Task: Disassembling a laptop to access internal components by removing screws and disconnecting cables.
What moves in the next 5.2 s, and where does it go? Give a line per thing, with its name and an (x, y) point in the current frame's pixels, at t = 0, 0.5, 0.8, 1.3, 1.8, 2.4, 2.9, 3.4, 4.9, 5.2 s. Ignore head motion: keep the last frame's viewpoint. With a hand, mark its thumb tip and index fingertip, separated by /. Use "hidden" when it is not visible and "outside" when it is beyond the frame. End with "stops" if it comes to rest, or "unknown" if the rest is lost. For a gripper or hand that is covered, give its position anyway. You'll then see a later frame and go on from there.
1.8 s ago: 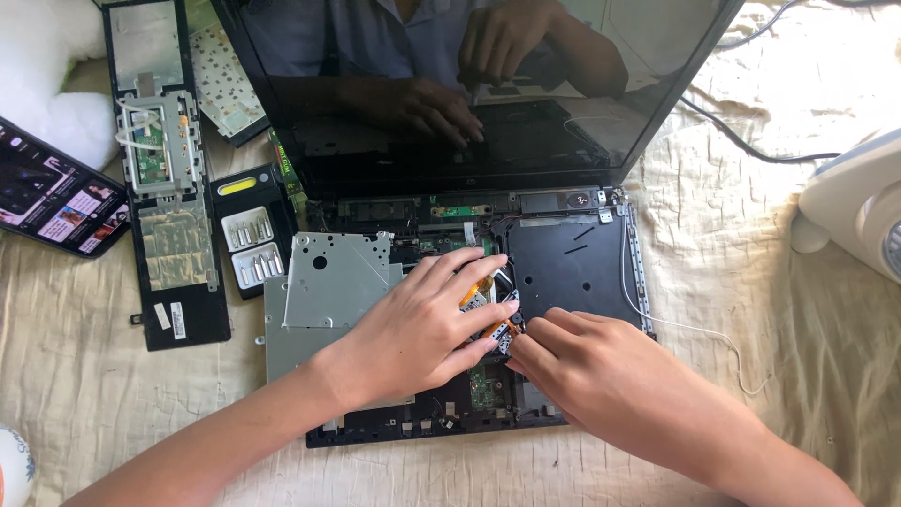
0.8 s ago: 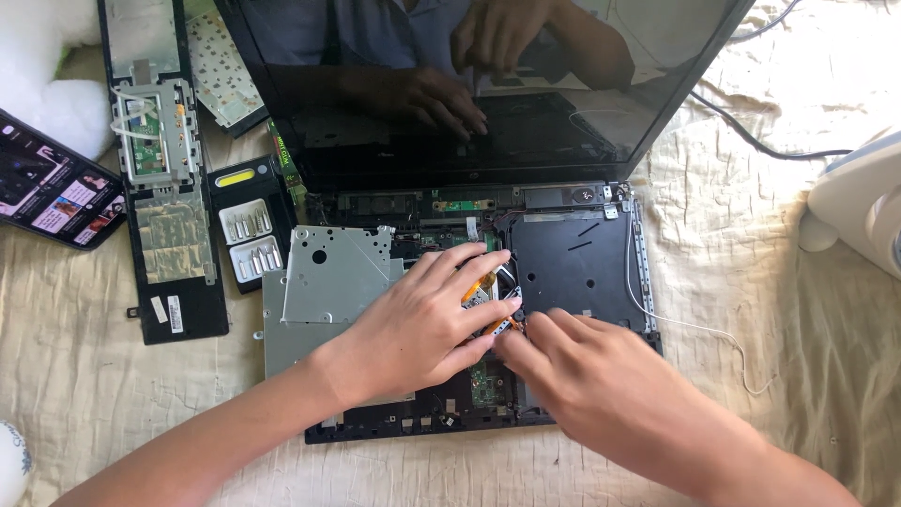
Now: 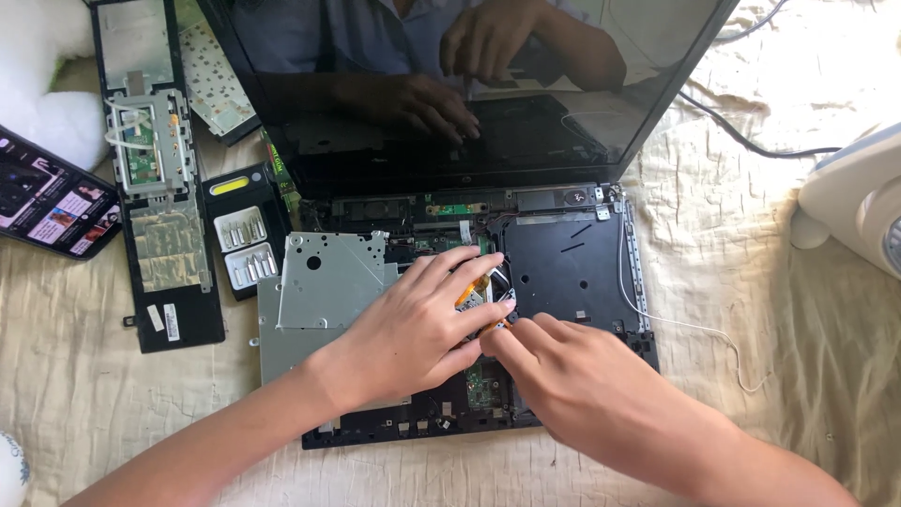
white pen-style screwdriver: hidden hidden hidden hidden hidden hidden hidden hidden (548, 316) (491, 324)
left hand: (481, 339)/(504, 303) (486, 339)/(503, 305) (487, 339)/(504, 305) (483, 342)/(502, 305) (483, 338)/(502, 305) (482, 338)/(502, 304) (484, 339)/(504, 305) (485, 339)/(504, 305) (388, 250)/(384, 267) (216, 265)/(238, 243)
right hand: (534, 380)/(505, 342) (541, 382)/(513, 344) (519, 368)/(518, 346) (533, 373)/(507, 334) (532, 366)/(511, 338) (539, 381)/(502, 347) (539, 385)/(506, 338) (539, 389)/(512, 350) (583, 340)/(561, 324) (514, 341)/(488, 312)

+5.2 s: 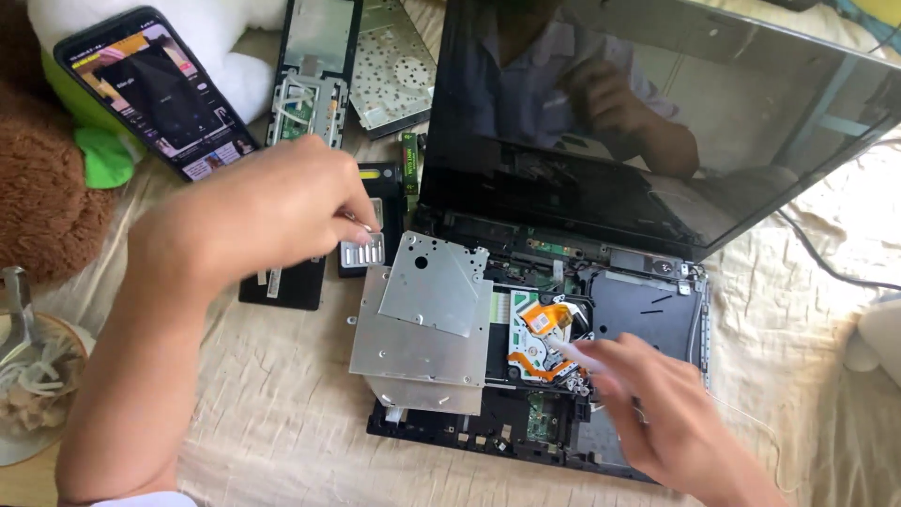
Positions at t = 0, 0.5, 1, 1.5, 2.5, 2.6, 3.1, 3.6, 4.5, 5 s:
white pen-style screwdriver: (580, 358) (546, 341) (539, 340) (533, 336) (529, 343) (530, 344) (550, 338) (626, 368) (634, 373) (610, 375)
small metal screwdriver bit: (369, 230) (341, 214) hidden hidden hidden hidden hidden hidden hidden hidden
small metal screwdriver bit: hidden hidden hidden hidden (341, 208) (341, 205) (435, 253) (578, 328) (576, 338) (583, 360)
left hand: (354, 238)/(371, 223) (314, 211)/(327, 213) (355, 196)/(296, 207) (324, 194)/(337, 195) (315, 209)/(329, 205) (315, 206)/(327, 209) (395, 197)/(389, 200) (575, 331)/(568, 327) (574, 341)/(565, 334) (579, 335)/(576, 347)
right hand: (596, 380)/(583, 345) (561, 373)/(544, 338) (556, 373)/(537, 330) (552, 369)/(533, 329) (548, 375)/(529, 337) (549, 374)/(530, 337) (568, 367)/(550, 330) (629, 380)/(646, 352) (632, 388)/(664, 355) (626, 395)/(632, 384)

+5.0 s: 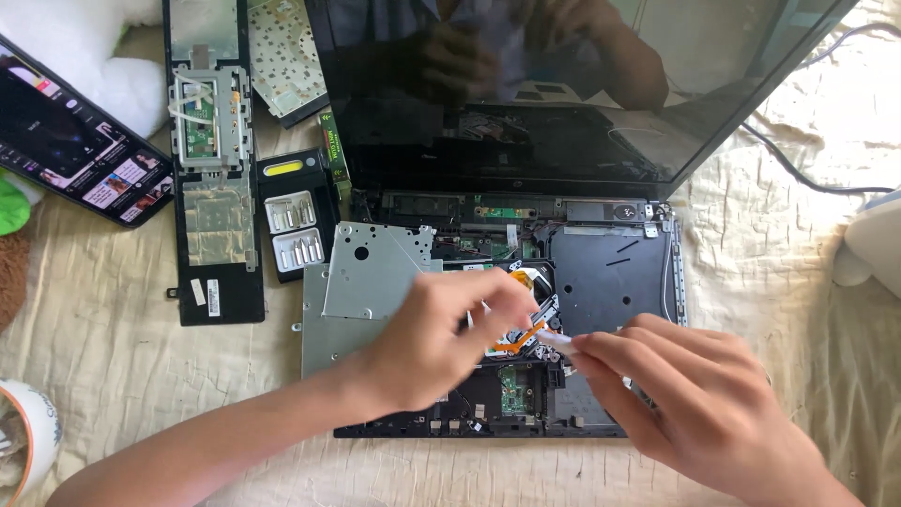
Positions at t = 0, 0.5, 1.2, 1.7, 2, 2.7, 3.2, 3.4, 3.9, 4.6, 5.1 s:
small metal screwdriver bit: (536, 334) (550, 356) (550, 355) (552, 356) (549, 355) hidden hidden hidden hidden hidden hidden
left hand: (523, 311)/(527, 322) (518, 337)/(528, 327) (518, 338)/(527, 328) (517, 338)/(526, 328) (519, 339)/(528, 328) (516, 340)/(527, 329) (517, 340)/(527, 333) (518, 342)/(538, 338) (527, 354)/(536, 344) stops
right hand: (584, 363)/(588, 352) (576, 376)/(582, 368) (581, 374)/(592, 371) (580, 376)/(589, 369) (570, 370)/(598, 378) (566, 375)/(564, 351) (590, 386)/(556, 343) (567, 376)/(568, 350) (564, 376)/(571, 354) (557, 375)/(573, 365) (566, 378)/(570, 362)

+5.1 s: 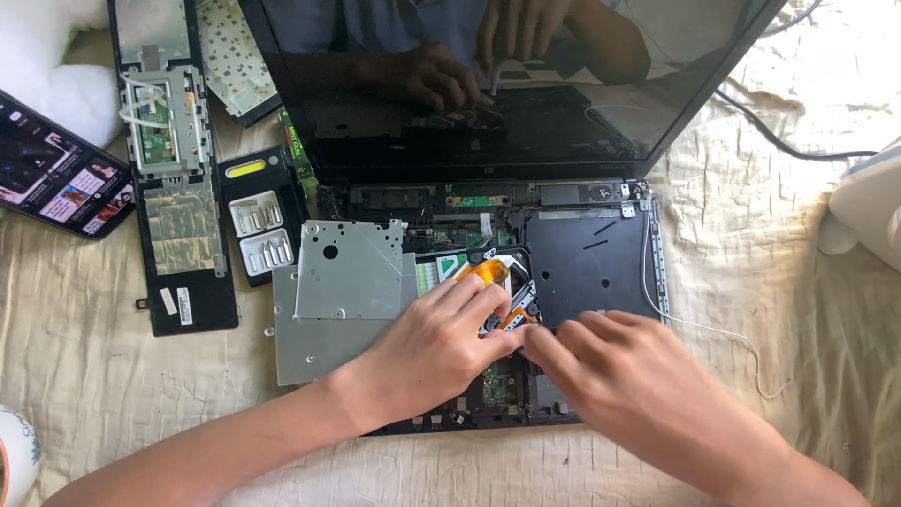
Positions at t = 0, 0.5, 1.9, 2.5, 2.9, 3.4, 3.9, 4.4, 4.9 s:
right hand: (547, 363)/(550, 347) (567, 375)/(537, 335) (566, 368)/(565, 353) (559, 367)/(564, 357) (581, 378)/(542, 331) (548, 356)/(586, 355) (578, 373)/(557, 342) (567, 373)/(568, 354) (547, 387)/(547, 367)

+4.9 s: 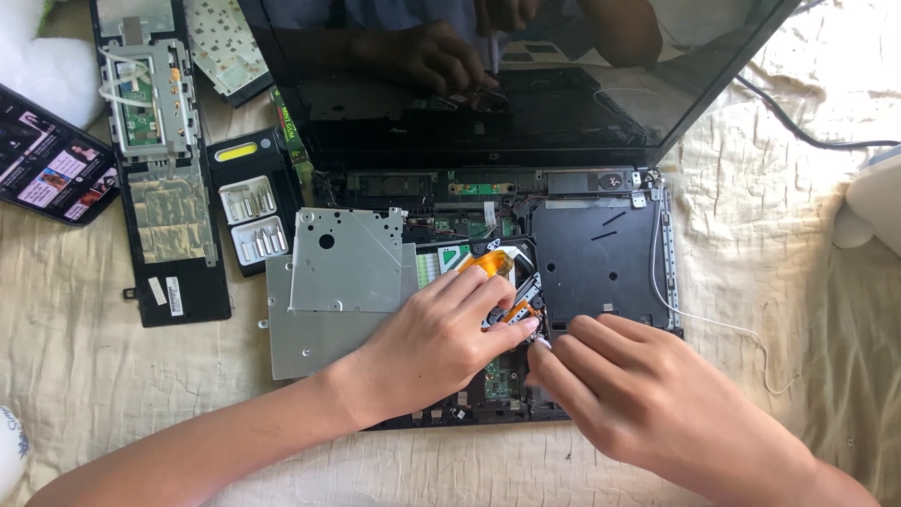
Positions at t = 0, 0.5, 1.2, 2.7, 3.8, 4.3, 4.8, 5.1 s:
white pen-style screwdriver: (543, 344) (544, 341) (544, 338) hidden (642, 384) (558, 340) (581, 301) (782, 175)
left hand: (505, 332)/(526, 325) (507, 332)/(523, 324) (508, 331)/(523, 325) (506, 332)/(527, 326) (400, 245)/(411, 245) (140, 171)/(144, 212) (141, 203)/(134, 209) (175, 192)/(183, 188)
right hand: (553, 381)/(553, 361) (566, 405)/(534, 364) (591, 398)/(556, 348) (562, 364)/(609, 360) (671, 412)/(698, 384) (561, 343)/(585, 340) (597, 300)/(610, 302) (801, 188)/(835, 160)

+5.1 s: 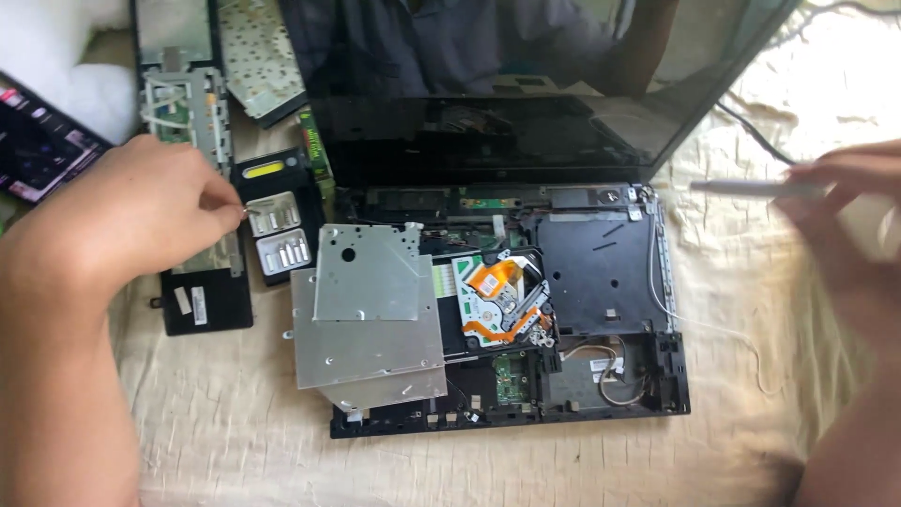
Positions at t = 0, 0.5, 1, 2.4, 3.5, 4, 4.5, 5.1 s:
white pen-style screwdriver: (760, 189) (771, 203) (770, 209) (750, 240) (742, 244) (739, 245) (736, 246) (716, 226)
small metal screwdriver bit: hidden hidden hidden hidden hidden (273, 220) (271, 197) (351, 213)
left hand: (218, 211)/(222, 208) (230, 225)/(215, 254) (242, 225)/(219, 238) (204, 209)/(227, 208) (246, 222)/(257, 210) (247, 221)/(247, 223) (247, 190)/(242, 194) (325, 210)/(327, 204)
right hand: (778, 199)/(804, 174) (785, 202)/(825, 174) (763, 218)/(783, 191) (750, 204)/(723, 195) (742, 211)/(716, 200) (738, 211)/(714, 200) (732, 215)/(710, 200) (728, 243)/(733, 231)

